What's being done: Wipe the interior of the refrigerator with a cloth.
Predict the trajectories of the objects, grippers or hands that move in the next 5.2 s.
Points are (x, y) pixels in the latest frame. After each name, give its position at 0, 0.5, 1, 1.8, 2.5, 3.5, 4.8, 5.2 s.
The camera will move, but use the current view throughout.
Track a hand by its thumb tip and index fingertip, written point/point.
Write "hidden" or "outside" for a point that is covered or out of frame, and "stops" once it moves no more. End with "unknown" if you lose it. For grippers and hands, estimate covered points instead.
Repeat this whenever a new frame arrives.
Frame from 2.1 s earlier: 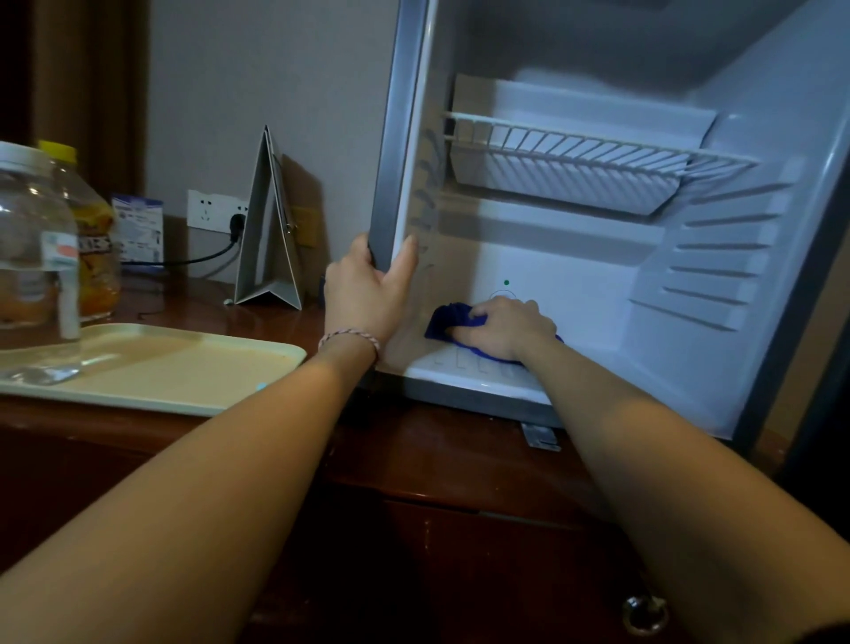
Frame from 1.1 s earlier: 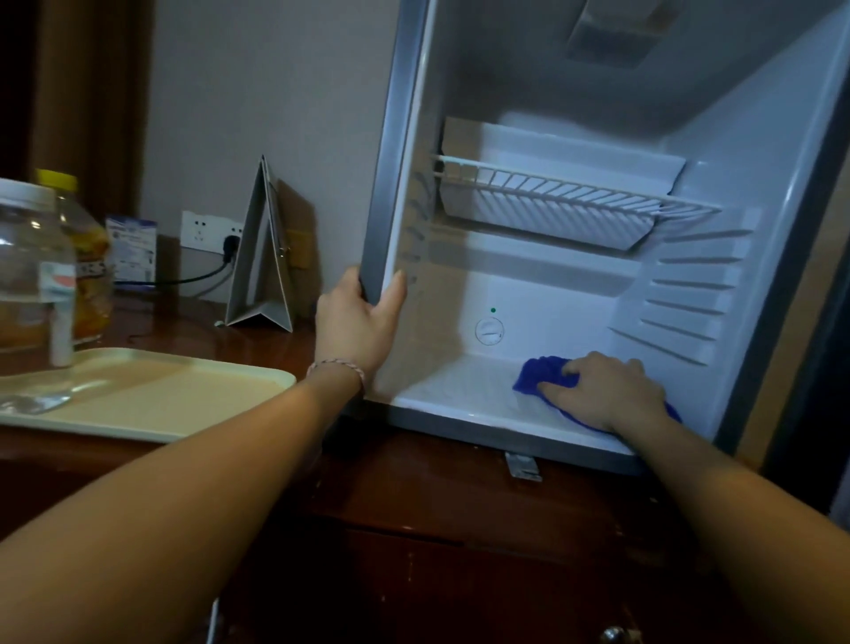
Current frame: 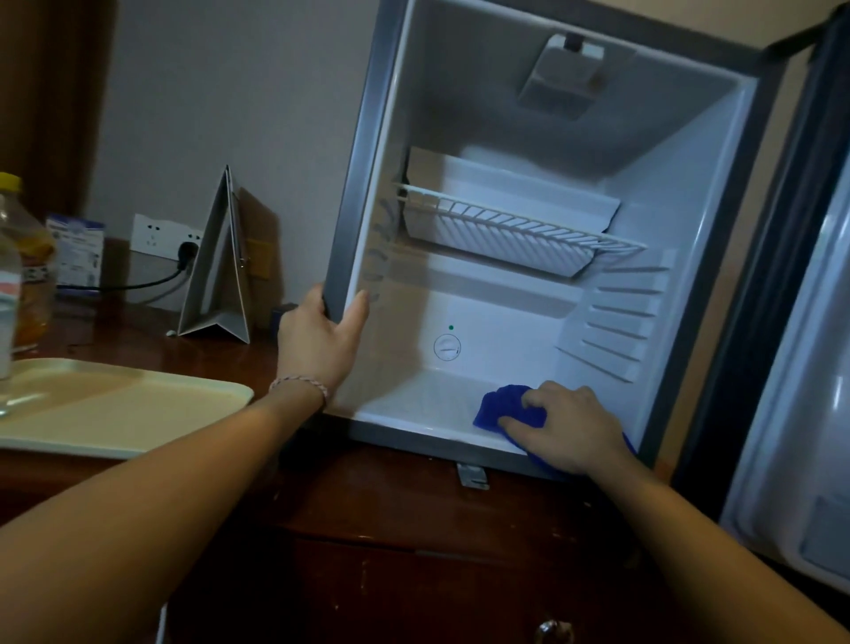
blue cleaning cloth: (515, 412) (487, 379) (495, 386) (467, 381) (431, 297) (469, 319) (516, 330) (502, 325)
right hand: (501, 415)/(518, 412) (474, 383)/(490, 375) (470, 393)/(494, 376) (446, 379)/(461, 381) (424, 265)/(434, 273) (456, 342)/(466, 333) (490, 352)/(503, 340) (471, 334)/(487, 328)

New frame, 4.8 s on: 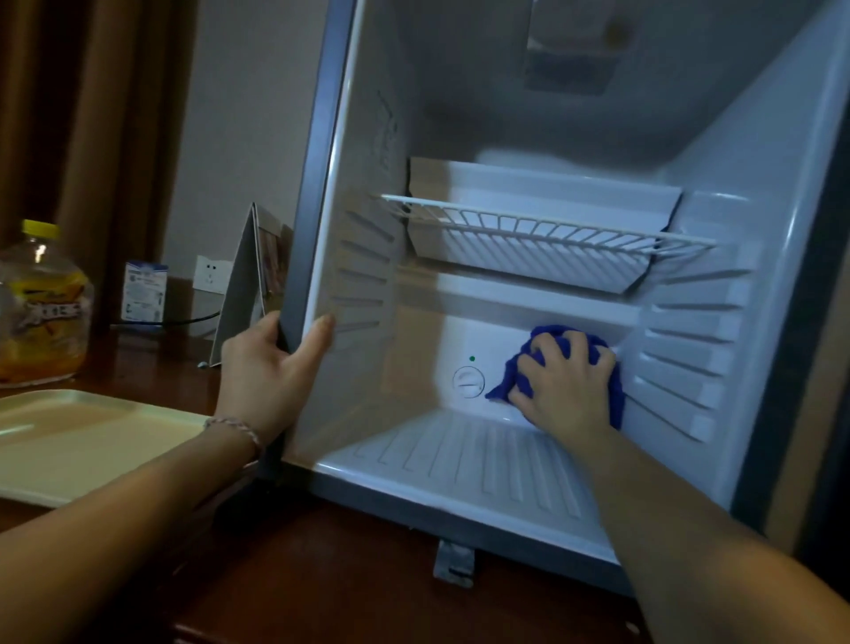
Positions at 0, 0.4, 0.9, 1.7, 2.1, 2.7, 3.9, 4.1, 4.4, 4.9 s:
blue cleaning cloth: (555, 361) (535, 355) (452, 339) (538, 374) (429, 351) (553, 382) (326, 397) (319, 395) (346, 385) (366, 376)
left hand: (327, 319)/(316, 323) (328, 317)/(319, 327) (326, 319)/(318, 328) (328, 316)/(318, 333) (328, 318)/(317, 327) (330, 318)/(317, 332) (329, 175)/(333, 224) (333, 176)/(329, 227) (339, 183)/(330, 231) (335, 192)/(326, 234)
right hand: (522, 389)/(538, 375) (498, 367)/(518, 360) (403, 365)/(411, 341) (486, 391)/(505, 375) (382, 383)/(389, 357) (521, 412)/(535, 392) (357, 325)/(347, 356) (366, 322)/(349, 351) (382, 321)/(371, 344) (395, 326)/(383, 348)

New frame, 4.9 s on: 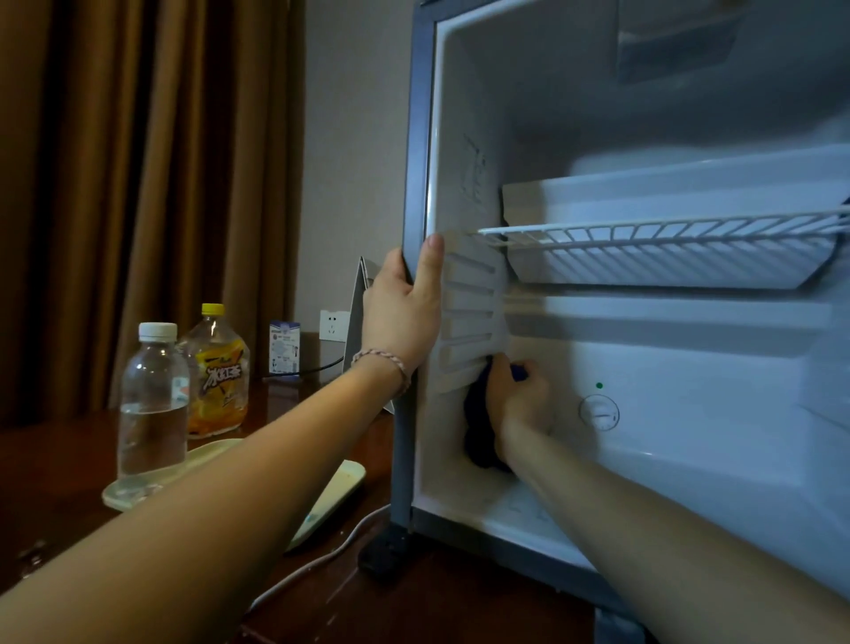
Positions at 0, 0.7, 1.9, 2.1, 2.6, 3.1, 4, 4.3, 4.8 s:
blue cleaning cloth: (482, 412) (455, 424) (454, 437) (467, 431) (496, 410) (449, 421) (468, 410) (460, 415) (501, 393)
left hand: (434, 236)/(430, 277) (431, 235)/(421, 285) (431, 235)/(423, 285) (431, 236)/(423, 287) (431, 239)/(420, 290) stops
right hand: (506, 357)/(497, 382) (487, 356)/(478, 382) (457, 367)/(459, 386) (460, 372)/(461, 377) (502, 359)/(500, 358) (459, 347)/(465, 356) (483, 341)/(481, 358) (470, 338)/(471, 347) (505, 327)/(505, 341)

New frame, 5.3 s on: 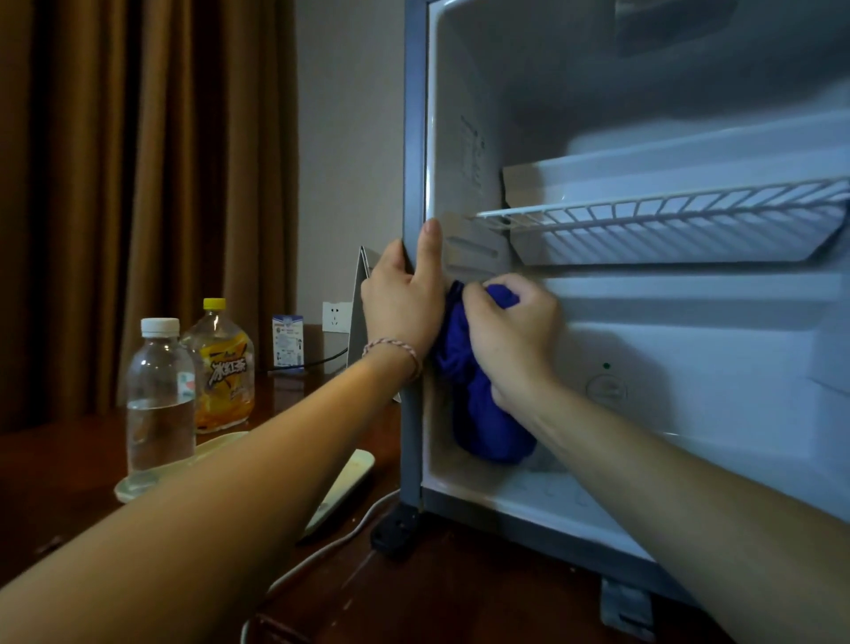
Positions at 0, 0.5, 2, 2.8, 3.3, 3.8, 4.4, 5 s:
blue cleaning cloth: (475, 372) (475, 361) (497, 378) (461, 354) (491, 361) (498, 368) (468, 335) (499, 339)
left hand: (430, 220)/(423, 276) (430, 222)/(420, 277) (430, 224)/(418, 283) (424, 233)/(431, 280) stops
right hand: (474, 287)/(476, 310) (493, 284)/(495, 295) (506, 298)/(510, 316) (455, 305)/(453, 298) (481, 301)/(484, 315) (489, 300)/(493, 315) (455, 270)/(458, 281) (495, 274)/(498, 290)

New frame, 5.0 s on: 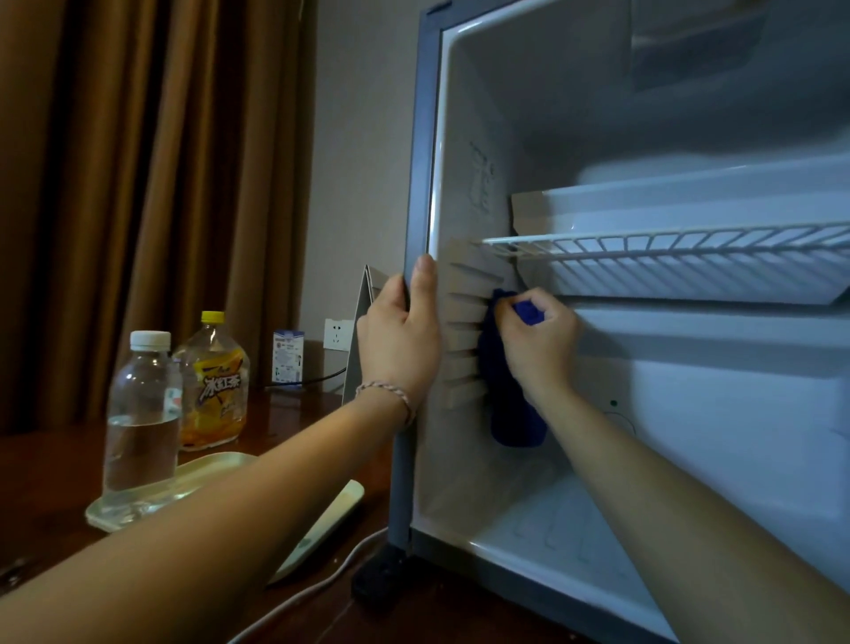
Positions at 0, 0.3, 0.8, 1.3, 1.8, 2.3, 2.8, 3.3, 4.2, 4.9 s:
blue cleaning cloth: (503, 369) (489, 378) (473, 341) (502, 354) (459, 318) (496, 187) (464, 186) (492, 183) (501, 195) (501, 206)
left hand: (422, 259)/(426, 313) (422, 261)/(433, 309) (410, 260)/(432, 308) (417, 262)/(432, 313) (411, 257)/(440, 304) (411, 142)/(449, 195) (414, 131)/(460, 178) (415, 128)/(440, 171) (412, 134)/(446, 162) (413, 130)/(449, 181)
right hand: (501, 301)/(504, 318) (481, 302)/(482, 314) (471, 267)/(469, 275) (502, 281)/(504, 296) (456, 236)/(457, 246) (501, 94)/(500, 108) (462, 104)/(466, 124) (498, 103)/(499, 127) (495, 130)/(501, 155) (506, 145)/(515, 154)

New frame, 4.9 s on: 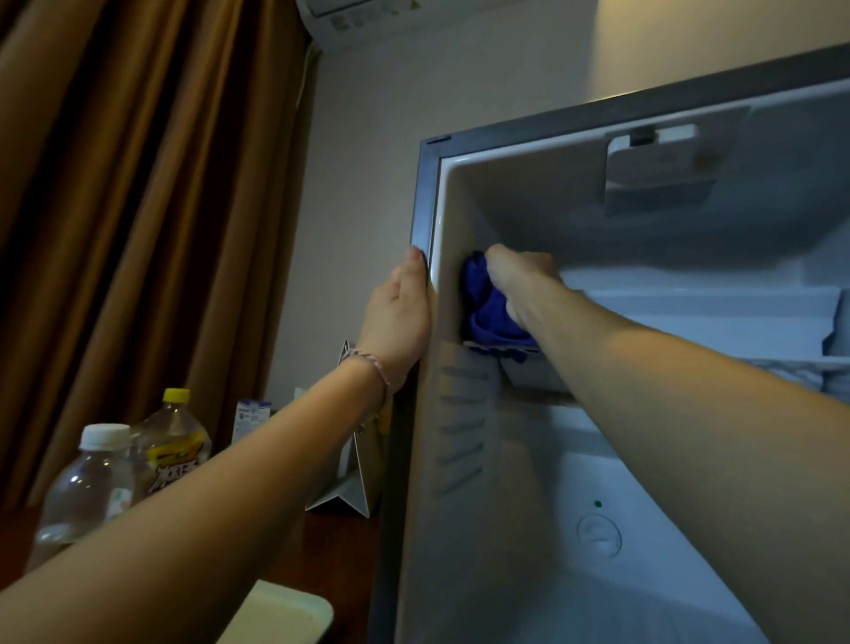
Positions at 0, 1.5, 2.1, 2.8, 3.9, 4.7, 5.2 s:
blue cleaning cloth: (487, 305) (554, 321) (515, 323) (531, 328) (521, 332) (740, 327) (535, 310)
left hand: (411, 242)/(442, 285) (424, 271)/(435, 306) (426, 272)/(433, 300) (446, 291)/(431, 313) (437, 295)/(427, 313) (442, 297)/(432, 309) (441, 296)/(431, 306)
right hand: (493, 253)/(500, 259) (504, 289)/(514, 294) (476, 343)/(489, 305) (504, 340)/(514, 333) (466, 321)/(497, 337) (722, 324)/(771, 336) (496, 307)/(512, 310)

